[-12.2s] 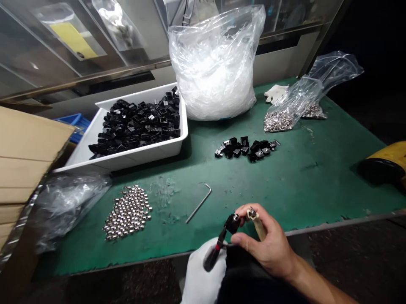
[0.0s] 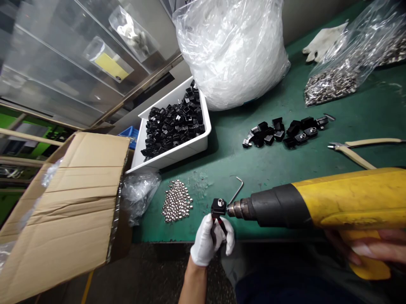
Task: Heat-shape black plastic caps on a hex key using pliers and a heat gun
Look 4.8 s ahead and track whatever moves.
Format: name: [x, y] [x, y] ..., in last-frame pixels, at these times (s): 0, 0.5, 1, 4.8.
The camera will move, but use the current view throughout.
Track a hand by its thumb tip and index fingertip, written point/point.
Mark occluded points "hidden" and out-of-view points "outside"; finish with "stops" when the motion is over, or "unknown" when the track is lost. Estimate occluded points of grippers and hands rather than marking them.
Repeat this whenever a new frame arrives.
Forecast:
left hand: [210, 214]/[232, 232] [209, 214]/[231, 232] [209, 214]/[231, 232] [224, 221]/[216, 216]

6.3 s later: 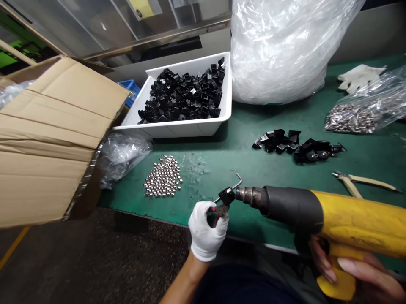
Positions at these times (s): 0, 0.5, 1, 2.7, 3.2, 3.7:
yellow heat gun: [346, 221] [341, 221] [341, 222] hidden hidden [361, 231]

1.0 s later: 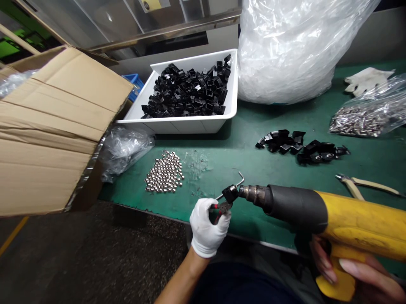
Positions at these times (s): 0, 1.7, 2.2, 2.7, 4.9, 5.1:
yellow heat gun: [349, 222] hidden hidden [363, 227] outside outside
left hand: [227, 211]/[217, 206] [224, 205]/[216, 206] [224, 205]/[216, 206] [225, 205]/[216, 206] [228, 217]/[236, 213] [218, 222]/[235, 223]

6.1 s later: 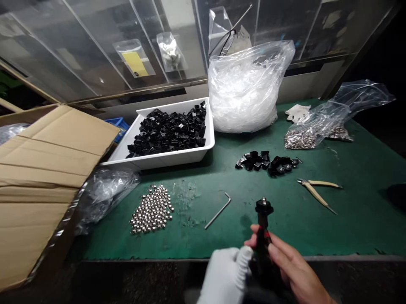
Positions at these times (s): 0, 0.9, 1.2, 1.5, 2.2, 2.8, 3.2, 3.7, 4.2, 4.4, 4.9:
black plastic cap with metal insert: [264, 207] [271, 222] [265, 227] [259, 230] [251, 229] [251, 240] [257, 251] [261, 253] [264, 253] [264, 252] [261, 256]
black and red pliers: [264, 236] [288, 237] [281, 236] [279, 239] [276, 235] [284, 260] [286, 268] [287, 269] [291, 269] [291, 269] [287, 272]
metal hex key: [219, 211] [233, 216] [239, 229] [238, 231] [234, 233] [233, 239] [238, 245] [246, 253] [241, 248] [242, 247] [242, 253]
right hand: [269, 245]/[252, 230] [291, 242]/[277, 235] [287, 245]/[271, 229] [285, 249]/[269, 230] [282, 249]/[273, 222] [291, 260]/[276, 269] [293, 266]/[286, 287] [292, 279]/[281, 286] [296, 278]/[282, 275] [296, 276]/[281, 265] [292, 280]/[276, 274]

